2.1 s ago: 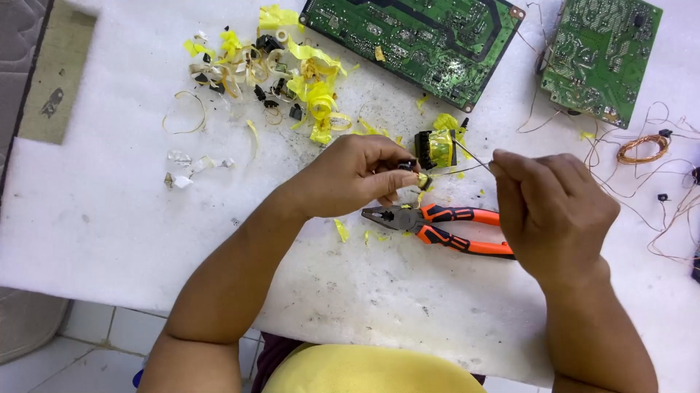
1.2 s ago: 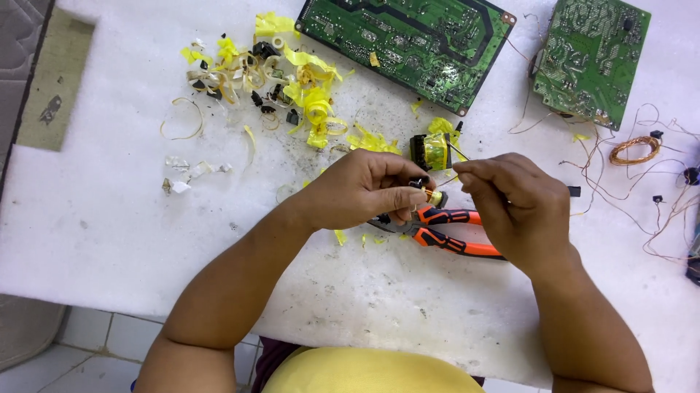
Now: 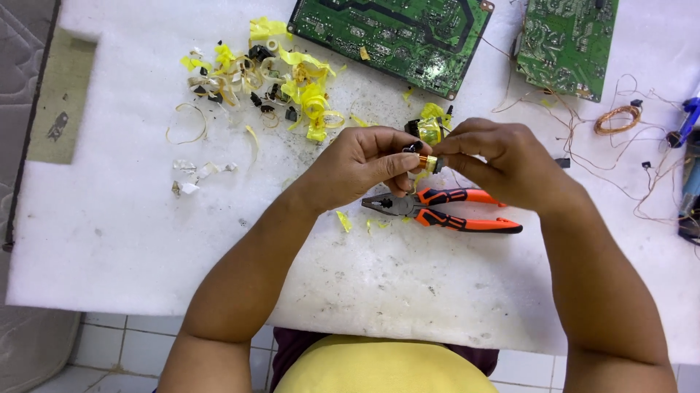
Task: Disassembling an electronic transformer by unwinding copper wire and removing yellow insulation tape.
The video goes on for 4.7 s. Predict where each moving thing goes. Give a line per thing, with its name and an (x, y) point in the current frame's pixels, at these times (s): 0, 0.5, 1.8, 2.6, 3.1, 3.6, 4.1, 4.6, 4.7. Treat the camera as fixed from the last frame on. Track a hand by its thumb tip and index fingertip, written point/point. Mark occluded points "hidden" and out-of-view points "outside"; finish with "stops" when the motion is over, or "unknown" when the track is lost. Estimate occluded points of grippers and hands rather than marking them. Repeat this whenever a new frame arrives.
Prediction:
small black transformer bobbin: (424, 160) (407, 127) (418, 161) (410, 120) (410, 143) (403, 125) (426, 168) (422, 153) (426, 166)
long strand of copper wire: (440, 154) (443, 136) (467, 114) (538, 192) (457, 115) (564, 194) (591, 226) (572, 230) (577, 234)
left hand: (414, 161)/(430, 152) (390, 124)/(405, 124) (413, 159)/(418, 159) (405, 136)/(406, 111) (406, 150)/(407, 140) (388, 124)/(404, 117) (415, 164)/(427, 161) (409, 147)/(424, 145) (419, 166)/(427, 162)
right hand: (445, 162)/(428, 149) (450, 152)/(444, 158) (475, 106)/(475, 102) (430, 149)/(420, 141) (466, 121)/(458, 112) (461, 136)/(449, 125) (444, 147)/(432, 136) (475, 123)/(463, 121) (489, 111)/(484, 107)

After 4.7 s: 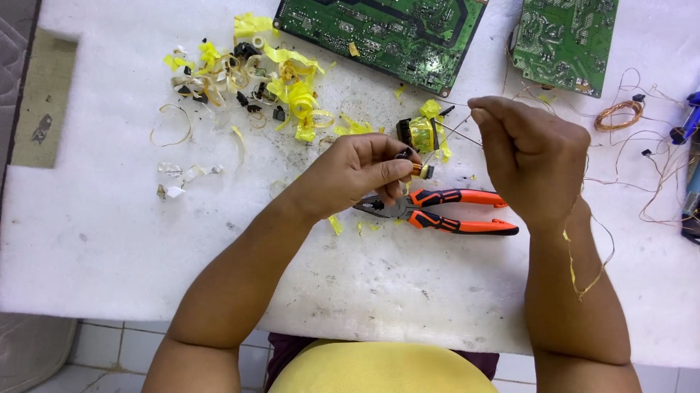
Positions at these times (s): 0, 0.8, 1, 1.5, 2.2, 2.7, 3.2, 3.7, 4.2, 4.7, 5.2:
small black transformer bobbin: (417, 168) (407, 138) (414, 151) (415, 154) (424, 167) (382, 110) (400, 124) (395, 122) (394, 126) (411, 132) (410, 146)
long strand of copper wire: (572, 240) (553, 243) (547, 247) (576, 239) (588, 222) (465, 117) (569, 177) (552, 147) (485, 109) (555, 149) (559, 148)
left hand: (409, 168)/(418, 164) (394, 142)/(410, 126) (397, 146)/(414, 133) (396, 149)/(414, 137) (409, 167)/(429, 159) (364, 112)/(381, 100) (387, 129)/(398, 113) (385, 123)/(394, 113) (388, 131)/(391, 123) (403, 146)/(404, 112) (403, 156)/(404, 138)
right hand: (481, 111)/(476, 106) (428, 148)/(418, 124) (438, 132)/(430, 122) (449, 136)/(438, 135) (488, 110)/(470, 87) (507, 131)/(483, 116) (425, 150)/(422, 139) (421, 181)/(417, 180) (503, 110)/(502, 111) (435, 146)/(437, 110) (440, 141)/(432, 135)

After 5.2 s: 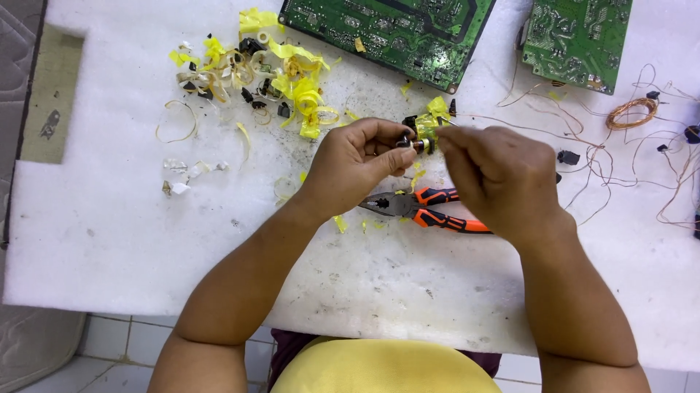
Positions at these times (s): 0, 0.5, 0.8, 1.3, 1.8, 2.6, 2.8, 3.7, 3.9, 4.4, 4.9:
small black transformer bobbin: (416, 144) (427, 165) (386, 102) (412, 129) (387, 104) (412, 148) (413, 144) (397, 113) (403, 123) (416, 131) (417, 127)
long strand of copper wire: (569, 147) (584, 156) (495, 128) (564, 153) (565, 145) (574, 154) (567, 156) (538, 153) (486, 113) (473, 98) (528, 119)
left hand: (408, 154)/(409, 136) (418, 169)/(422, 148) (376, 111)/(376, 96) (399, 139)/(404, 118) (378, 111)/(378, 98) (411, 162)/(415, 134) (409, 155)/(411, 129) (386, 123)/(390, 103) (389, 130)/(399, 111) (395, 141)/(414, 125) (394, 133)/(409, 122)
right hand: (446, 139)/(438, 134) (479, 106)/(476, 124) (491, 142)/(506, 161) (433, 152)/(425, 149) (427, 166)/(424, 151) (427, 148)/(419, 131) (425, 148)/(429, 144) (423, 186)/(431, 190) (454, 135)/(456, 139) (475, 96)/(478, 103) (435, 137)/(438, 135)

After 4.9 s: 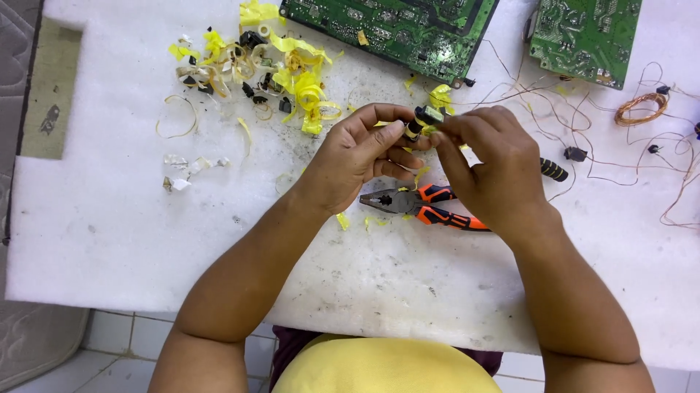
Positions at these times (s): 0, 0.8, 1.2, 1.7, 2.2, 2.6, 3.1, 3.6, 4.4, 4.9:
small black transformer bobbin: (421, 122) (397, 152) (385, 139) (352, 113) (365, 121) (379, 117) (395, 124) (360, 97) (393, 115) (391, 107)
long strand of copper wire: (536, 115) (514, 124) (509, 125) (500, 118) (508, 117) (515, 112) (527, 115) (497, 106) (490, 109) (490, 109)
black and yellow screwdriver: (551, 169) (551, 169) (551, 169) (551, 169) (551, 169) (551, 169) (551, 169) (551, 169) (512, 145) (516, 169)
left hand: (398, 128)/(414, 117) (398, 117)/(397, 167) (380, 103)/(389, 148) (385, 117)/(383, 129) (397, 130)/(394, 121) (355, 89)/(397, 83) (392, 139)/(407, 82) (371, 105)/(383, 83) (398, 133)/(405, 96) (386, 118)/(399, 83)
right hand: (440, 132)/(443, 131) (387, 172)/(392, 165) (382, 173)/(381, 173) (422, 151)/(419, 153) (417, 138)/(417, 139) (432, 121)/(431, 120) (442, 115)/(436, 94) (555, 74)/(551, 68) (516, 152)/(511, 150) (529, 175)/(544, 196)

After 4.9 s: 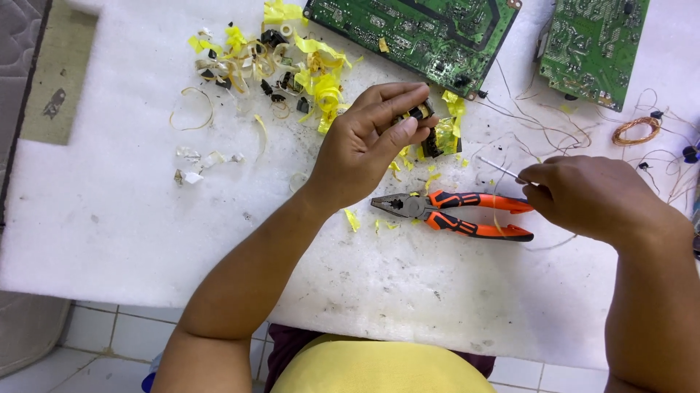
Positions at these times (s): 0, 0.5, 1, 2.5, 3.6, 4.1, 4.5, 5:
small black transformer bobbin: (416, 114) (421, 119) (415, 149) (399, 111) (413, 111) (414, 116) (419, 118) (416, 113)
black and yellow screwdriver: (523, 180) (537, 138) (460, 169) (459, 178) (440, 197) (447, 197) (455, 195) (454, 192)
left hand: (410, 124)/(424, 91) (410, 129)/(427, 101) (440, 149)/(443, 149) (398, 123)/(404, 85) (414, 130)/(415, 91) (423, 135)/(415, 103) (426, 134)/(419, 103) (421, 132)/(416, 96)
right hand: (534, 186)/(547, 207) (548, 171)/(532, 108) (462, 186)/(448, 155) (457, 149)/(440, 103) (433, 159)/(422, 120) (437, 159)/(425, 120) (441, 156)/(428, 123) (439, 153)/(427, 116)

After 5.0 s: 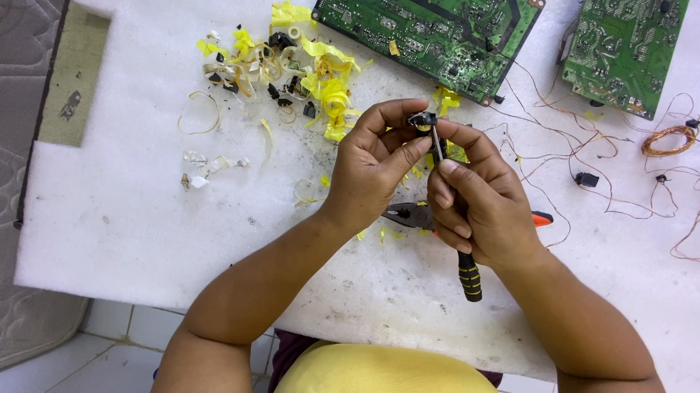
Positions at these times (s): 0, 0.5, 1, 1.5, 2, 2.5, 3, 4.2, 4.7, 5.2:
small black transformer bobbin: (422, 122) (424, 126) (416, 123) (413, 120) (418, 115) (425, 110) (433, 114) hidden hidden hidden
black and yellow screwdriver: (457, 210) (468, 209) (458, 204) (461, 204) (466, 196) (480, 190) (459, 202) (443, 182) (423, 193) (405, 203)
left hand: (427, 143)/(422, 105) (416, 135)/(420, 98) (418, 132)/(419, 123) (420, 136)/(420, 122) (412, 128)/(418, 115) (406, 132)/(423, 102) (421, 138)/(418, 90) (303, 36)/(276, 19) (349, 90)/(353, 94) (372, 82)/(378, 64)
right hand: (445, 166)/(433, 127) (453, 162)/(438, 126) (448, 158)/(433, 126) (455, 161)/(436, 126) (460, 150)/(442, 117) (476, 146)/(458, 99) (449, 167)/(441, 123) (446, 193)/(436, 170) (444, 165)/(435, 145) (416, 133)/(413, 107)

